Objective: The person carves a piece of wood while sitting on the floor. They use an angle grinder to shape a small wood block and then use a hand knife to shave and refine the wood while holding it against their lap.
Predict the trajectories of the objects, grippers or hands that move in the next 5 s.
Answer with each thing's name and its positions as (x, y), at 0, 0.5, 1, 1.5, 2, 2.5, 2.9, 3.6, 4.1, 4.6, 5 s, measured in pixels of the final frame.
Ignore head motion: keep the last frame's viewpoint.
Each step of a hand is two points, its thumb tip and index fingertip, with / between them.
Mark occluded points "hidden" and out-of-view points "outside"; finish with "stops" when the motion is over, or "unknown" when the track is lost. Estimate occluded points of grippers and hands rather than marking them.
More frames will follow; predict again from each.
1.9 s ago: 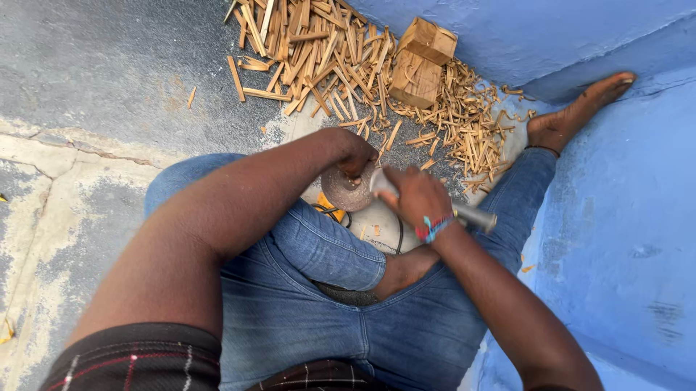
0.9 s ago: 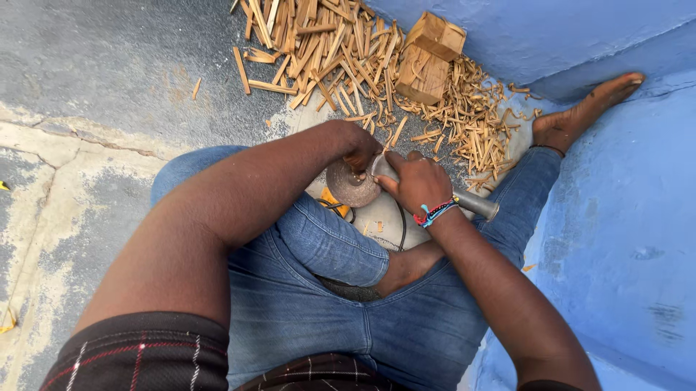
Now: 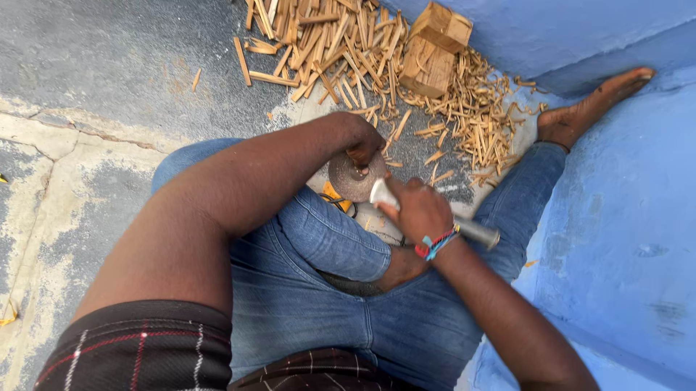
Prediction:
wide-bladed chisel with grey metal handle: (430, 216) (424, 219) (441, 177) (468, 213) (448, 212) (445, 213) (453, 212) (447, 210) (447, 213) (451, 205) (444, 199)
left hand: (361, 175)/(373, 154) (367, 178)/(369, 156) (369, 174)/(363, 151) (420, 153)/(420, 140) (465, 180)/(483, 163) (459, 181)/(474, 165) (455, 175)/(473, 163) (459, 182)/(466, 175) (461, 183)/(466, 175) (449, 170)/(428, 176) (445, 177)/(417, 200)
right hand: (376, 204)/(386, 175) (375, 205)/(387, 182) (438, 166)/(439, 149) (512, 193)/(458, 179) (489, 182)/(442, 181) (487, 180)/(438, 183) (497, 181)/(445, 179) (481, 188)/(436, 178) (481, 190)/(437, 179) (474, 195)/(447, 183) (434, 204)/(446, 180)

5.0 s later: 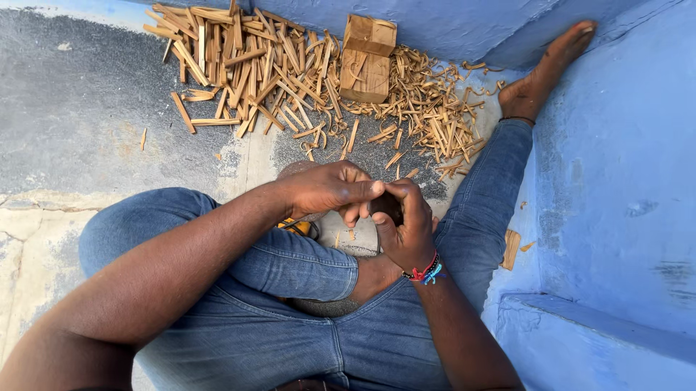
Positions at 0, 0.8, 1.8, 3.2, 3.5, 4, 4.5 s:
wide-bladed chisel with grey metal handle: (386, 209) (383, 209) (388, 226) (382, 230) (391, 203) stops
left hand: (380, 187)/(363, 214) (371, 189)/(364, 215) (322, 183)/(324, 166) (311, 194)/(317, 182) (313, 194)/(320, 182) (316, 191)/(322, 180) (319, 193)/(323, 181)
right hand: (373, 217)/(387, 188) (376, 218)/(384, 192) (350, 229)/(346, 193) (331, 228)/(332, 198) (339, 204)/(340, 175) (338, 204)/(339, 176) (334, 201)/(337, 173)

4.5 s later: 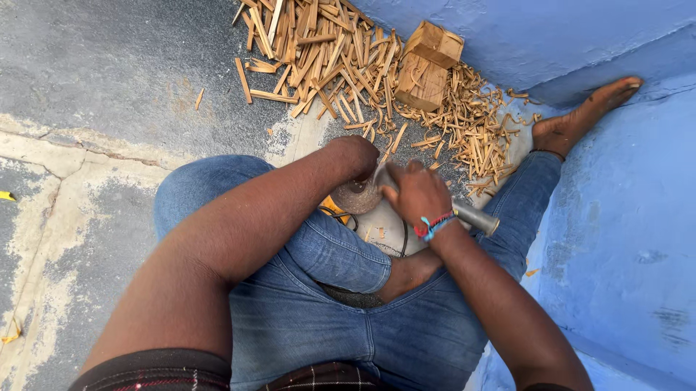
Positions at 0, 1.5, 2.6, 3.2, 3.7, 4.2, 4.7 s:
wide-bladed chisel with grey metal handle: (433, 201) (439, 194) (439, 196) (443, 201) (440, 200) (439, 196) (441, 187)
left hand: (358, 182)/(361, 171) (359, 180)/(357, 166) (357, 185)/(365, 166) (362, 180)/(363, 166) (354, 183)/(360, 164) (353, 182)/(365, 159) (353, 185)/(371, 156)

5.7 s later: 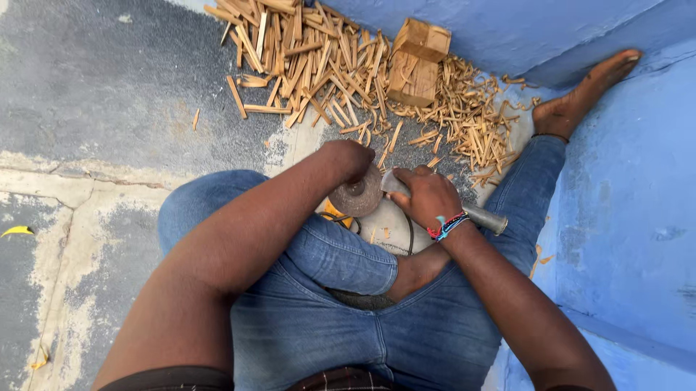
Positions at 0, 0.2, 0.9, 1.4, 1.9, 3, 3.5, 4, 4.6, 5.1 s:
wide-bladed chisel with grey metal handle: (440, 204) (430, 227) (446, 212) (434, 215) (435, 217) (439, 214) (440, 213) (428, 213) (396, 209) (404, 209)
left hand: (347, 183)/(365, 163) (348, 182)/(365, 162) (347, 181)/(354, 166) (430, 174)/(436, 179) (428, 182)/(442, 181) (431, 180)/(450, 171) (427, 183)/(441, 172) (418, 183)/(428, 176) (379, 170)/(364, 166) (358, 198)/(349, 158)
right hand: (391, 199)/(395, 173) (382, 221)/(384, 192) (456, 198)/(442, 176) (457, 191)/(418, 189) (456, 188)/(419, 188) (466, 184)/(430, 186) (467, 184)/(430, 182) (445, 182)/(418, 185) (370, 200)/(388, 160) (369, 210)/(376, 175)

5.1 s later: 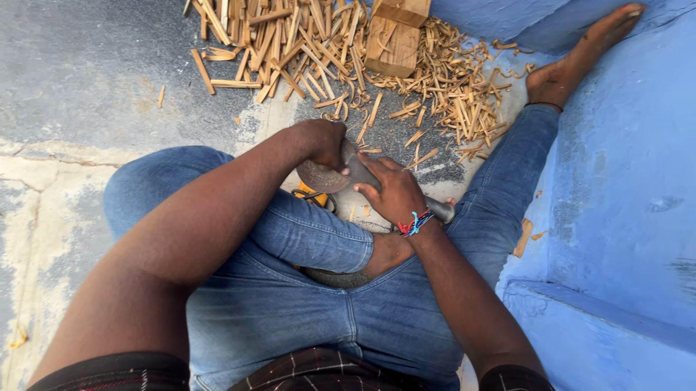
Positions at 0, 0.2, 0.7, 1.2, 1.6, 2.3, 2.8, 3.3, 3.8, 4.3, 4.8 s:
wide-bladed chisel with grey metal handle: (391, 188) (390, 191) (395, 199) (385, 215) (385, 213) (382, 218) (398, 192) (393, 215) (382, 212) (397, 186) (385, 219)
left hand: (345, 178)/(335, 137) (345, 183)/(337, 135) (326, 172)/(345, 145) stops
right hand: (355, 190)/(361, 153) (353, 192)/(359, 157) (355, 195)/(359, 157) (353, 201)/(356, 166) (353, 198)/(358, 170) (352, 202)/(355, 168) (357, 197)/(366, 163) (355, 202)/(363, 175) (349, 202)/(350, 167) (354, 197)/(360, 165) (352, 200)/(356, 163)

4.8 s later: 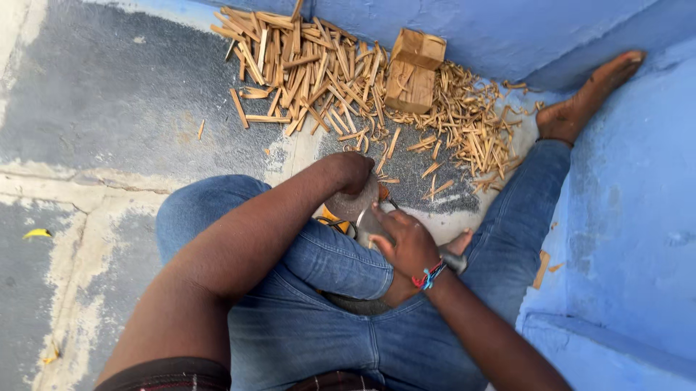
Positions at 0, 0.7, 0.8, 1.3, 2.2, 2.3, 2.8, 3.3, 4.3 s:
wide-bladed chisel with grey metal handle: (407, 241) (399, 242) (412, 224) (404, 230) (406, 212) (410, 212) (403, 236) (409, 215) (414, 216)
left hand: (348, 192)/(365, 166) (348, 189)/(361, 173) (348, 190)/(359, 174) (347, 184)/(345, 170) stops

